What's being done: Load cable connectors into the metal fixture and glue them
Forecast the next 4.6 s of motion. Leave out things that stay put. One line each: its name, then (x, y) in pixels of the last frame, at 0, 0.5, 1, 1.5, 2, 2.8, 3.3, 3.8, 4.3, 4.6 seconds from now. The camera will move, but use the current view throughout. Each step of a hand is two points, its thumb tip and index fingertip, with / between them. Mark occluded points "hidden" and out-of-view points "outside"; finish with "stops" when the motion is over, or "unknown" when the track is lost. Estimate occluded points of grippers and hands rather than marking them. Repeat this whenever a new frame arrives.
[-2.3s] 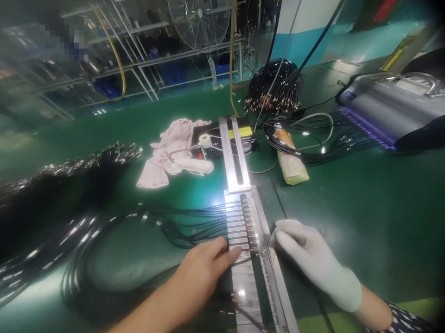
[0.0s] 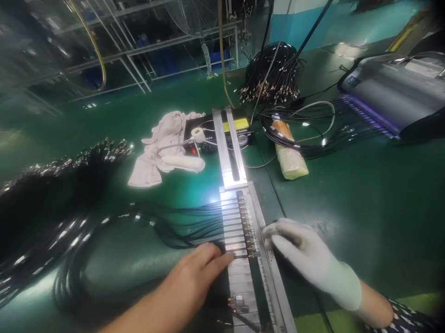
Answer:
black cable with metal connector: hidden hidden hidden (215, 305) (232, 257) stops
black cable with metal connector: hidden hidden hidden hidden hidden hidden outside (232, 294) (234, 266) (234, 265)
left hand: (208, 267)/(235, 258) (214, 266)/(235, 259) (210, 267)/(233, 256) (200, 306)/(201, 321) (225, 274)/(240, 266) (216, 283)/(239, 267) (211, 325)/outside (220, 294)/(232, 296) (230, 284)/(245, 274) (223, 286)/(239, 273)
right hand: (272, 233)/(266, 245) (274, 236)/(264, 248) (272, 237)/(263, 247) (276, 250)/(270, 262) (276, 246)/(268, 257) (272, 242)/(265, 254) (275, 254)/(269, 266) (276, 250)/(269, 263) (276, 248)/(269, 259) (276, 247)/(268, 257)

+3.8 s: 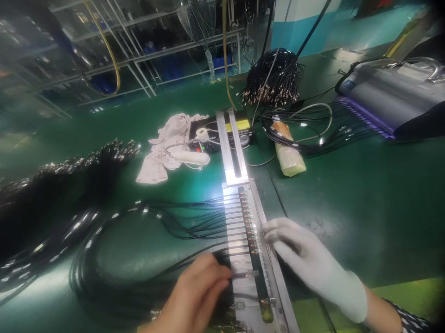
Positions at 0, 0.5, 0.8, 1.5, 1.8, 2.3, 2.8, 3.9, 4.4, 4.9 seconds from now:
black cable with metal connector: (234, 275) (236, 252) (235, 252) (234, 257) (234, 257) (234, 257) hidden hidden hidden hidden
black cable with metal connector: hidden hidden hidden (237, 271) (236, 263) (236, 262) (239, 261) (238, 263) hidden hidden
left hand: (222, 277)/(234, 279) (232, 268)/(246, 262) (225, 271)/(240, 261) (219, 284)/(240, 274) (212, 276)/(238, 270) (220, 284)/(240, 270) (236, 279)/(252, 268) (231, 285)/(246, 285) (245, 290)/(253, 284) (226, 295)/(247, 282)
right hand: (274, 239)/(269, 250) (275, 238)/(268, 247) (274, 236)/(267, 245) (273, 243)/(270, 255) (274, 243)/(269, 253) (273, 242)/(269, 251) (276, 243)/(270, 252) (279, 251)/(274, 263) stops

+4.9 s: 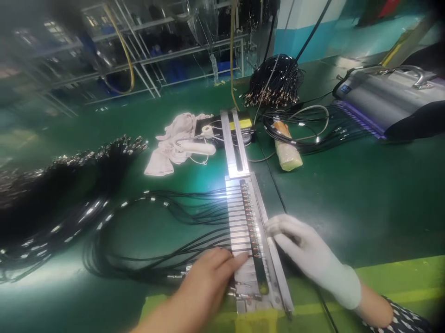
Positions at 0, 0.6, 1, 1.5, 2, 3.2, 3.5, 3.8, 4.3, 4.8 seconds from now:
black cable with metal connector: hidden (236, 273) (238, 259) (239, 266) (238, 260) (238, 260) (238, 260) hidden hidden hidden
black cable with metal connector: hidden hidden hidden hidden (215, 299) (243, 264) (240, 265) (240, 265) (239, 273) (239, 273)
left hand: (227, 271)/(246, 260) (214, 276)/(228, 274) (221, 271)/(236, 263) (218, 277)/(239, 265) (203, 306)/(207, 314) (242, 276)/(256, 274) (233, 283)/(250, 269) (227, 282)/(250, 269) (227, 304)/(233, 299) (199, 300)/(207, 289)
right hand: (274, 232)/(270, 243) (278, 240)/(272, 251) (283, 246)/(275, 255) (282, 243)/(274, 250) (281, 247)/(275, 255) (282, 243)/(273, 251) (281, 243)/(272, 249) (282, 241)/(274, 250) (254, 302)/(248, 308) (259, 296)/(257, 306)

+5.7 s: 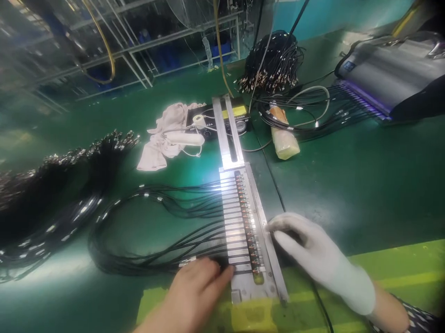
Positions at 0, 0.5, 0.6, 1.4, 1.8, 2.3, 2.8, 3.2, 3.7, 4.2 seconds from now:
left hand: (217, 281)/(232, 267) (213, 326)/(236, 278) (213, 314)/(237, 279) (220, 300)/(235, 278) (217, 299)/(235, 278) (213, 296)/(232, 272) (222, 294)/(240, 274) (227, 267)/(241, 240) (240, 215)/(240, 189) (236, 191)/(236, 186)
right hand: (276, 232)/(269, 236) (276, 230)/(269, 234) (275, 230)/(269, 234) (275, 229)/(268, 234) (275, 229)/(268, 233) (276, 230)/(269, 234) (275, 230)/(270, 235) (274, 231)/(269, 237) (274, 226)/(269, 234) (270, 126)/(281, 102)

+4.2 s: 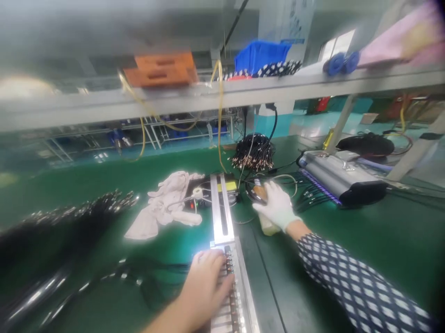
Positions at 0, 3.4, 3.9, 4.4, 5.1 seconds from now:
pen-shaped glue dispenser: hidden (324, 185) (266, 247) (258, 260) (257, 258)
left hand: (229, 275)/(229, 266) (211, 244)/(214, 246) (212, 261)/(221, 258) stops
right hand: (257, 204)/(264, 186) (296, 186)/(297, 202) (242, 247)/(243, 245) (244, 258)/(239, 253) (242, 256)/(238, 252)

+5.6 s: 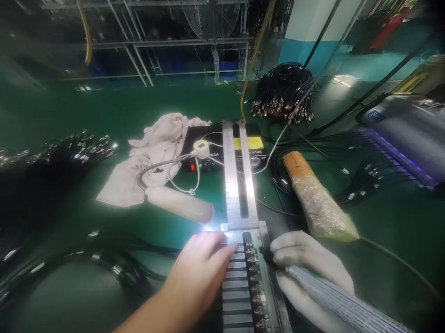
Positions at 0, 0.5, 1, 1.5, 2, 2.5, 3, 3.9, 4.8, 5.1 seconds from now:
pen-shaped glue dispenser: (328, 296) (328, 296) (332, 298) (331, 294) (330, 291) (336, 288) (333, 290) (324, 292) (327, 295) (328, 296)
right hand: (280, 272)/(279, 268) (282, 273)/(280, 271) (284, 273)/(282, 271) (283, 269)/(281, 269) (282, 270)/(279, 266) (289, 261)/(287, 266) (286, 267)/(284, 270) (280, 269)/(278, 267) (286, 269)/(280, 272) (285, 272)/(281, 272)

